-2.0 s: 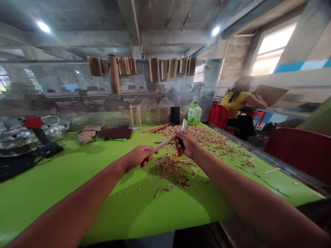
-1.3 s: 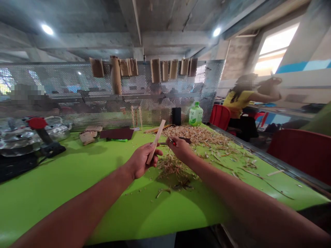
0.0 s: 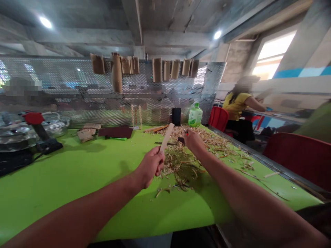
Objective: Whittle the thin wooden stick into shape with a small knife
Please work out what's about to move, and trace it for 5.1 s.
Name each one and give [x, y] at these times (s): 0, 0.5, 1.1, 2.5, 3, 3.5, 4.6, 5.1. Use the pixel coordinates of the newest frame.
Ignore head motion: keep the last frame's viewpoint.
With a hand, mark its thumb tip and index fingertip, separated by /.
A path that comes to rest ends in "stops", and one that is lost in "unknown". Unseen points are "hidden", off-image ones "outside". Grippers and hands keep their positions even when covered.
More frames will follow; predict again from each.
thin flat wooden stick: [163, 147] [162, 159] [157, 154] [159, 154] [162, 153] [158, 153] [158, 153] [155, 143]
red and black utility knife: [186, 133] [174, 145] [169, 145] [170, 143] [186, 137] [168, 144] [184, 135] [183, 122]
left hand: [165, 154]/[167, 155] [168, 157]/[167, 159] [162, 154]/[163, 156] [162, 155]/[164, 157] [168, 155]/[169, 154] [162, 152]/[162, 155] [161, 149]/[163, 156] [161, 137]/[159, 139]
right hand: [183, 133]/[183, 136] [168, 136]/[165, 142] [171, 145]/[168, 146] [171, 143]/[169, 143] [182, 137]/[181, 137] [168, 145]/[165, 143] [183, 134]/[182, 136] [178, 122]/[176, 124]

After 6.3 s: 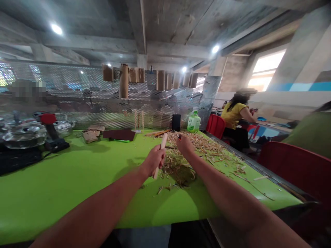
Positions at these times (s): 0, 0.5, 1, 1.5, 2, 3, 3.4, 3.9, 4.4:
thin flat wooden stick: [161, 153] [158, 152] [177, 157] [162, 156] [161, 146] [175, 155] [161, 147] [163, 149] [179, 156]
red and black utility knife: [180, 139] [167, 147] [188, 141] [175, 145] [172, 143] [187, 138] [168, 144] [171, 142] [191, 139]
left hand: [167, 151]/[167, 152] [164, 148]/[163, 150] [181, 157]/[183, 159] [168, 152]/[168, 152] [167, 150]/[164, 150] [178, 157]/[179, 157] [164, 147]/[164, 150] [168, 152]/[168, 155] [176, 156]/[178, 155]
right hand: [178, 139]/[176, 138] [167, 146]/[166, 147] [184, 139]/[182, 140] [169, 136]/[172, 142] [169, 143]/[168, 144] [184, 139]/[182, 139] [169, 145]/[168, 147] [174, 141]/[172, 142] [187, 138]/[186, 140]

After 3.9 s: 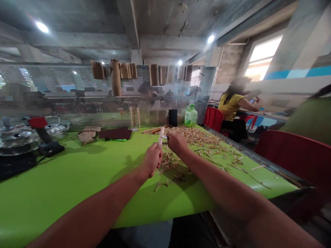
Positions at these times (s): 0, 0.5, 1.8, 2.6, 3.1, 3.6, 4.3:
thin flat wooden stick: [159, 145] [175, 152] [170, 149] [159, 145] [168, 148] [156, 143] [175, 153]
red and black utility knife: [168, 138] [188, 134] hidden [167, 139] [166, 141] [164, 142] [186, 135]
left hand: [164, 148]/[164, 151] [172, 152]/[174, 151] [173, 152]/[176, 153] [165, 147]/[164, 150] [172, 152]/[174, 155] [160, 142]/[159, 145] [177, 154]/[175, 155]
right hand: [171, 137]/[169, 138] [184, 133]/[183, 135] unknown

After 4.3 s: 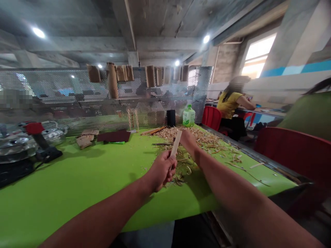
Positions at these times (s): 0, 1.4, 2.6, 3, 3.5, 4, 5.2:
thin flat wooden stick: [173, 154] [168, 151] [168, 152] [156, 145] [158, 147] [164, 149] [167, 143]
red and black utility knife: [184, 135] [183, 133] [181, 133] [165, 141] [166, 141] [183, 133] [175, 137]
left hand: [175, 155]/[174, 156] [174, 156]/[174, 153] [174, 156]/[175, 156] [161, 146]/[160, 149] [164, 149]/[163, 150] [168, 152]/[169, 156] [167, 152]/[167, 152]
right hand: [179, 135]/[177, 136] [178, 135]/[179, 132] [179, 134]/[179, 135] [165, 143]/[163, 144] [166, 141]/[165, 143] [178, 132]/[178, 133] [171, 127]/[168, 131]

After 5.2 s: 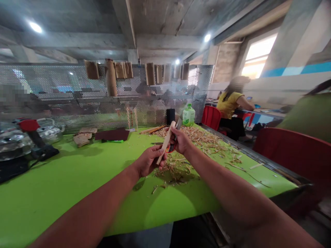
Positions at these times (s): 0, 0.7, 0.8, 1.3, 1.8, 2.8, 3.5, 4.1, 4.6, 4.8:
thin flat wooden stick: [166, 143] [153, 140] [153, 140] [163, 151] [153, 142] [163, 148] [161, 149] [155, 144] [173, 152] [154, 146]
red and black utility knife: [175, 136] [163, 141] [162, 141] [176, 131] [162, 143] [182, 131] [170, 141] [164, 142] [170, 136] [173, 133]
left hand: [166, 151]/[167, 152] [158, 144]/[156, 146] [158, 145]/[156, 147] [169, 152]/[169, 152] [159, 146]/[158, 145] [169, 151]/[170, 153] [166, 149]/[165, 152] [161, 147]/[159, 148] [175, 156]/[175, 154] [160, 148]/[160, 151]
right hand: [170, 126]/[168, 130] [163, 141]/[160, 140] [163, 142]/[160, 141] [176, 133]/[173, 134] [162, 143]/[160, 144] [178, 132]/[178, 131] [163, 133]/[166, 139] [164, 142]/[163, 143] unknown

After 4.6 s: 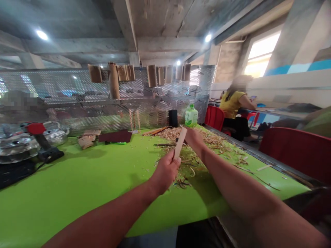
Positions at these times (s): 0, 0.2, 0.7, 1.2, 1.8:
thin flat wooden stick: [176, 153] [157, 147] [160, 146] [153, 142] [149, 145]
red and black utility knife: [173, 137] [176, 134] [169, 140] [180, 138] [159, 142]
left hand: [179, 157]/[178, 156] [163, 150]/[162, 152] [165, 149]/[163, 152] [166, 148]/[162, 151] [159, 146]/[155, 151]

